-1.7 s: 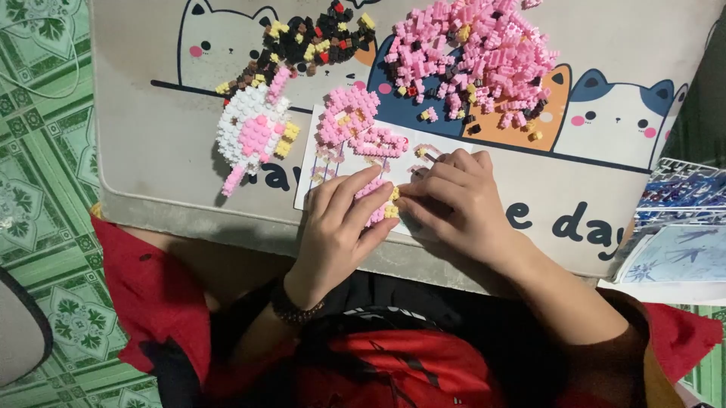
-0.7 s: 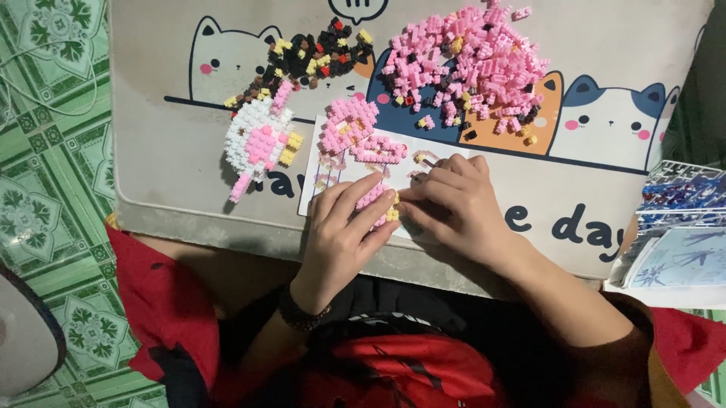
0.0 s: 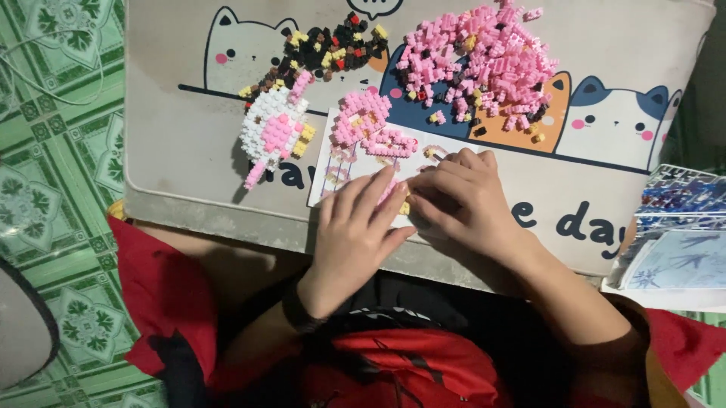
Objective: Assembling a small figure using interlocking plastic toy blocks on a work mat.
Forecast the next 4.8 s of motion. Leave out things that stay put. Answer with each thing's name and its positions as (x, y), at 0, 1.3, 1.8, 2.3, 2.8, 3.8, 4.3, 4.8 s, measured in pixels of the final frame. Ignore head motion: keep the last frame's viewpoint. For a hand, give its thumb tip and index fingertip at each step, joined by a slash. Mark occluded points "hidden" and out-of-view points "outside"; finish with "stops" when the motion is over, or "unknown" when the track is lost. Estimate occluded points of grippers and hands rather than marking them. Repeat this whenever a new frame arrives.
pink block assembly with yellow feet: (392, 197) (394, 188) (394, 190) (392, 187) (395, 182) stops
pink ring-shaped block assembly: (361, 117) (361, 117) (361, 117) (367, 113) (371, 124) (364, 103) (369, 95) (380, 92)
left hand: (418, 229)/(406, 187) (392, 208)/(385, 176) (393, 211)/(384, 180) (354, 143)/(357, 102) (370, 159)/(361, 122) (372, 130)/(332, 83) (379, 134)/(345, 87) (386, 134)/(360, 79)
right hand: (409, 198)/(411, 186) (413, 210)/(412, 206) (416, 207)/(412, 202) (417, 206)/(413, 203) (418, 205)/(413, 200) stops

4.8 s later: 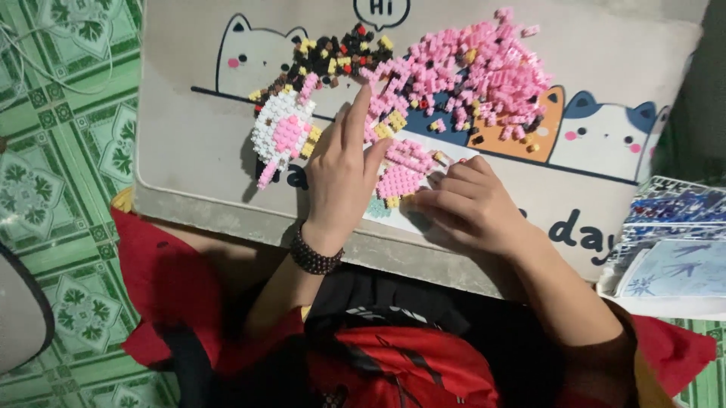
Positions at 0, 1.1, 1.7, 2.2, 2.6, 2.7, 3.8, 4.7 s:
pink ring-shaped block assembly: (386, 99) (375, 99) (368, 122) (379, 163) (381, 139) stops
left hand: (389, 138)/(368, 86) (381, 142)/(373, 103) (368, 167)/(364, 110) (376, 207)/(365, 149) (407, 214)/(406, 165) (406, 214)/(407, 167) (399, 202)/(394, 164) (404, 204)/(401, 186)
right hand: (418, 203)/(413, 197) (415, 217)/(403, 200) (412, 216)/(404, 185) (427, 216)/(420, 201) (452, 205)/(444, 193) (450, 203)/(440, 189) (429, 202)/(422, 186) (422, 210)/(421, 184)

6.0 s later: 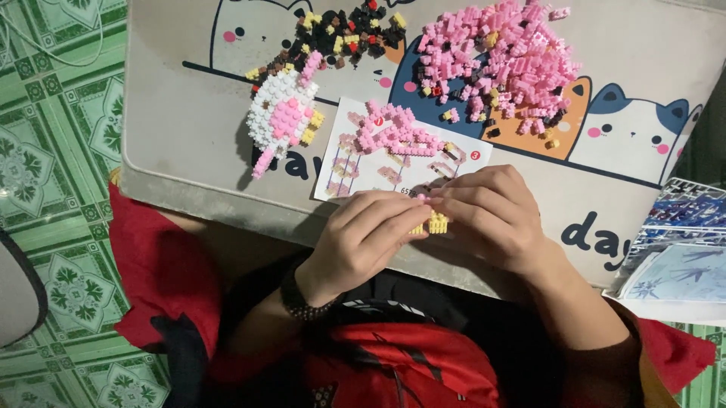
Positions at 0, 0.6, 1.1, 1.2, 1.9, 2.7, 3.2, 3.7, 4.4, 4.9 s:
pink block assembly with yellow feet: (429, 215) (440, 215) (423, 231) (411, 231) (411, 204) (412, 196) (423, 209) (423, 213) (426, 218) (421, 214)
paper instruction sheet: (404, 165) (404, 165) (404, 165) (404, 165) (404, 165) (404, 165) (412, 160) stops
left hand: (425, 227)/(431, 210) (436, 218)/(441, 208) (405, 228)/(417, 220) (395, 222)/(409, 216) (396, 202)/(403, 193) (414, 212)/(403, 192) (407, 186)/(421, 184) (407, 188)/(426, 193) (427, 208)/(430, 204) (417, 205)/(429, 200)
right hand: (440, 216)/(433, 204) (448, 210)/(435, 195) (443, 238)/(427, 224) (419, 239)/(413, 219) (414, 212)/(407, 191) (417, 204)/(415, 183) (421, 235)/(428, 185) (434, 230)/(429, 202) (441, 216)/(433, 206) (431, 225)/(428, 207)

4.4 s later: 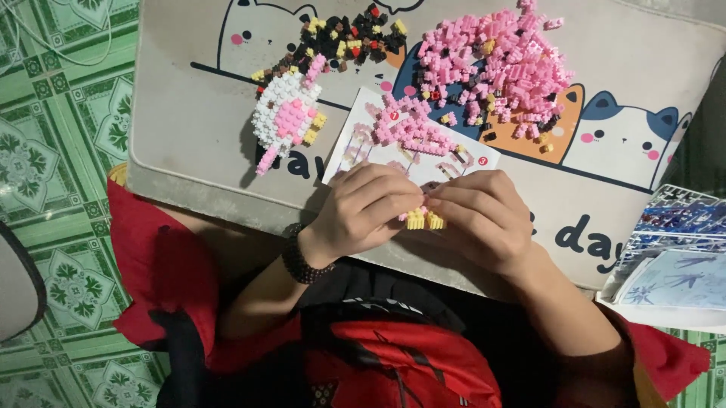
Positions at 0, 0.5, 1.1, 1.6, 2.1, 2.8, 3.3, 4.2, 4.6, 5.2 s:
pink block assembly with yellow feet: (422, 215) (417, 212) (425, 209) (433, 210) (432, 203) (439, 204) (430, 211) (429, 188) (434, 209) (433, 188)
pink ring-shaped block assembly: (402, 120) (402, 120) (402, 120) (402, 120) (402, 120) (402, 120) (402, 120) (402, 120) (402, 120) (420, 124)
paper instruction sheet: (412, 160) (412, 160) (412, 160) (412, 160) (412, 160) (412, 160) (412, 160) (412, 160) (412, 160) (432, 164)
left hand: (423, 207)/(426, 202) (414, 203)/(425, 199) (413, 219)/(416, 208) (422, 208)/(436, 198) (426, 205)/(437, 191) (441, 211)/(446, 197) (443, 228)/(436, 206) unknown
right hand: (436, 214)/(428, 204) (427, 222)/(424, 205) (434, 210)/(426, 195) (426, 213)/(431, 182) (434, 201)/(430, 187) (443, 202)/(438, 186) (425, 218)/(437, 198) (441, 197)/(439, 185) (419, 219)/(433, 207) (422, 234)/(446, 180)

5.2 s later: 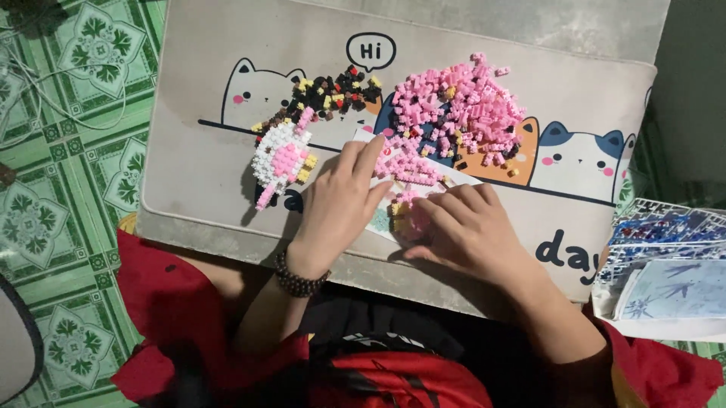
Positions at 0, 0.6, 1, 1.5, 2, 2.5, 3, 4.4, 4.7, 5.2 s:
pink block assembly with yellow feet: (408, 212) (399, 205) (387, 220) (388, 216) (389, 212) (398, 213) (393, 214) (387, 210) (386, 209) (381, 211)
pink ring-shaped block assembly: (395, 159) (350, 196) (347, 199) (336, 205) (338, 212) (387, 213) (382, 212) (381, 207) (381, 206) (376, 210)
paper instruction sheet: (408, 193) (400, 193) (399, 192) (393, 187) stops
left hand: (390, 183)/(385, 143) (334, 220)/(338, 198) (336, 217)/(343, 192) (328, 223)/(316, 205) (324, 232)/(314, 207) (388, 235)/(379, 205) (378, 227)/(377, 201) (380, 225)/(377, 210) (377, 221)/(380, 206) (337, 213)/(349, 193)
right hand: (403, 255)/(419, 204) (421, 232)/(419, 215) (400, 241)/(407, 225) (406, 240)/(407, 206) (398, 233)/(407, 201) (401, 237)/(404, 201) (400, 229)/(403, 209) (405, 224)/(395, 199) (406, 222)/(394, 201) (405, 228)/(395, 199)

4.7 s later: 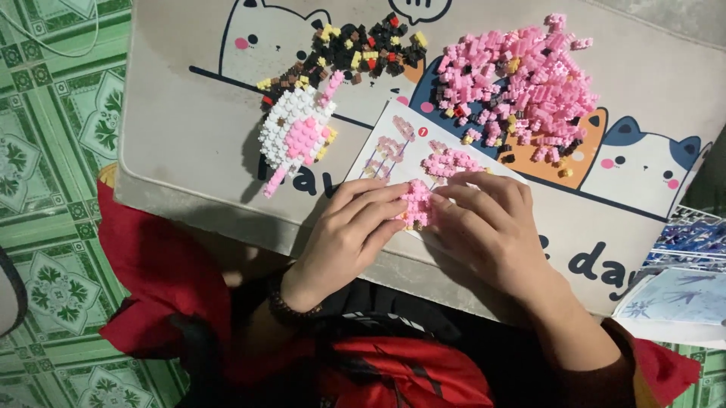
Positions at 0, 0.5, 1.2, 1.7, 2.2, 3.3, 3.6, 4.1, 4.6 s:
left hand: (407, 220)/(412, 203) (361, 207)/(378, 186) (341, 203)/(357, 194) (348, 204)/(351, 179) (400, 223)/(404, 194) (356, 203)/(355, 165) (360, 208)/(359, 160) (354, 200)/(355, 157) (352, 200)/(353, 157)
right hand: (437, 221)/(429, 198) (435, 227)/(429, 196) (445, 221)/(435, 196) (437, 217)/(429, 194) (434, 220)/(429, 195) (445, 221)/(452, 195) (447, 218)/(453, 196) (455, 214)/(458, 188) (480, 189)/(484, 175)

